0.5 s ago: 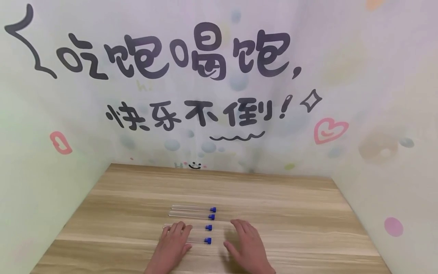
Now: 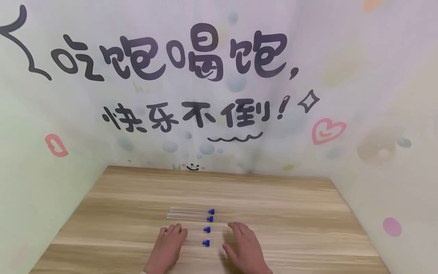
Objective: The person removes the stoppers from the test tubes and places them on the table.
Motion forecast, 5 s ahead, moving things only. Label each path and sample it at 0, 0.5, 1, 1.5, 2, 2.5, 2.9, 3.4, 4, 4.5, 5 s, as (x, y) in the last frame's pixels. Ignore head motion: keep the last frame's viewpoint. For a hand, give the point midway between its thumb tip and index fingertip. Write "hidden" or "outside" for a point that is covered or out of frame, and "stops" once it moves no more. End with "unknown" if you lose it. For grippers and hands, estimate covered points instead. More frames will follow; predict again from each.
clear test tube: (183, 243) (184, 243) (188, 243) (194, 240) (198, 242) (202, 243) stops
blue stopper: (206, 243) (206, 244) (210, 243) (217, 241) (222, 244) (226, 244) (227, 245) (226, 241) (227, 243) (230, 241) (232, 242)
left hand: (181, 240) (180, 242) (183, 242) (189, 240) (193, 243) (196, 245) stops
right hand: (226, 234) (224, 235) (218, 241) (217, 242) (220, 245) (224, 245) (225, 245) (226, 241) (226, 242) stops

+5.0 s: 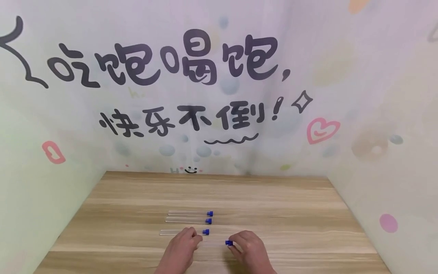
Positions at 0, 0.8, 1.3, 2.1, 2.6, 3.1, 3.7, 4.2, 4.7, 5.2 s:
clear test tube: (202, 243) (193, 241) (190, 245) (187, 253) stops
blue stopper: (229, 243) (247, 238) (259, 242) (262, 251) (262, 252) (263, 252) stops
left hand: (196, 245) (190, 243) (187, 246) (184, 252) (184, 254) (184, 254) (188, 250) (187, 235) (190, 226) (190, 228)
right hand: (227, 244) (246, 239) (256, 242) (262, 252) (260, 253) (261, 253) (261, 243) (259, 229) (249, 228) (242, 227)

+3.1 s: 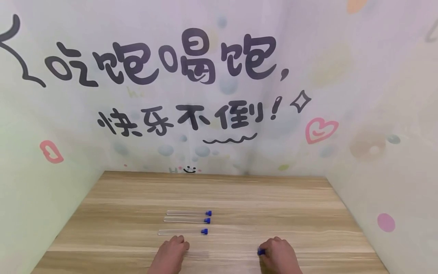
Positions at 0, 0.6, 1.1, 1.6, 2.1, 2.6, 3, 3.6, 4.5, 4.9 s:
left hand: (183, 254) (186, 250) (186, 234) (189, 225) (188, 227) (188, 228) (185, 231) stops
right hand: (259, 253) (259, 242) (257, 229) (248, 228) (240, 227) (231, 229) (225, 231) (220, 232) (217, 228) (217, 228)

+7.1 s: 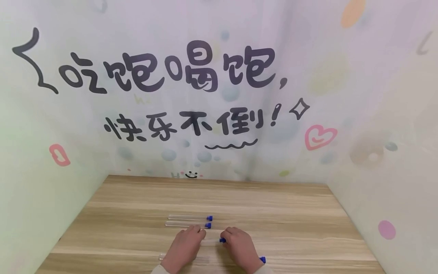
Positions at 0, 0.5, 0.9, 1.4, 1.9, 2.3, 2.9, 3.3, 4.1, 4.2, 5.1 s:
clear test tube: (199, 241) (200, 239) (201, 235) (201, 235) (201, 235) (201, 236) (201, 232) (195, 230) (189, 235) (188, 236) (186, 242)
blue stopper: (222, 241) (223, 240) (225, 236) (225, 235) (225, 237) (225, 237) (228, 233) (238, 229) (256, 238) (257, 239) (259, 245)
left hand: (200, 240) (199, 238) (201, 236) (201, 237) (201, 237) (202, 237) (201, 235) (197, 233) (189, 236) (188, 237) (185, 242)
right hand: (222, 241) (223, 240) (224, 237) (224, 236) (225, 238) (225, 239) (226, 234) (236, 231) (255, 239) (255, 240) (259, 246)

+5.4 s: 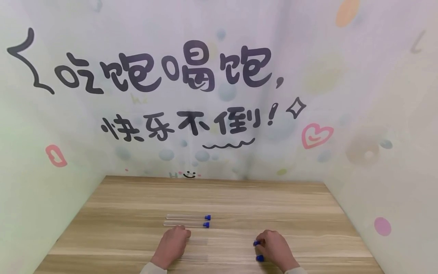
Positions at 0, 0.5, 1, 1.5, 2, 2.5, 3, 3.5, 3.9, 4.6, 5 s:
left hand: (183, 241) (185, 238) (188, 225) (187, 218) (190, 218) (190, 219) (188, 221) (182, 220) stops
right hand: (256, 244) (253, 240) (253, 227) (244, 221) (235, 221) (232, 222) (226, 223) (223, 226) (222, 226) (218, 227) (218, 227)

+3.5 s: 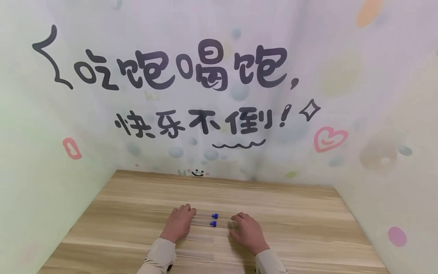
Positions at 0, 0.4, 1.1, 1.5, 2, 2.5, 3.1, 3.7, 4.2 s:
clear test tube: (192, 221) (192, 223) (191, 225) (193, 225) (199, 224) (204, 222) (211, 219) (215, 221) (217, 219)
blue stopper: (214, 223) (213, 224) (213, 226) (214, 226) (220, 224) (226, 223) (233, 220) (237, 223) (240, 221)
left hand: (190, 218) (189, 218) (188, 220) (190, 220) (195, 219) (200, 218) (206, 217) (210, 219) (212, 218)

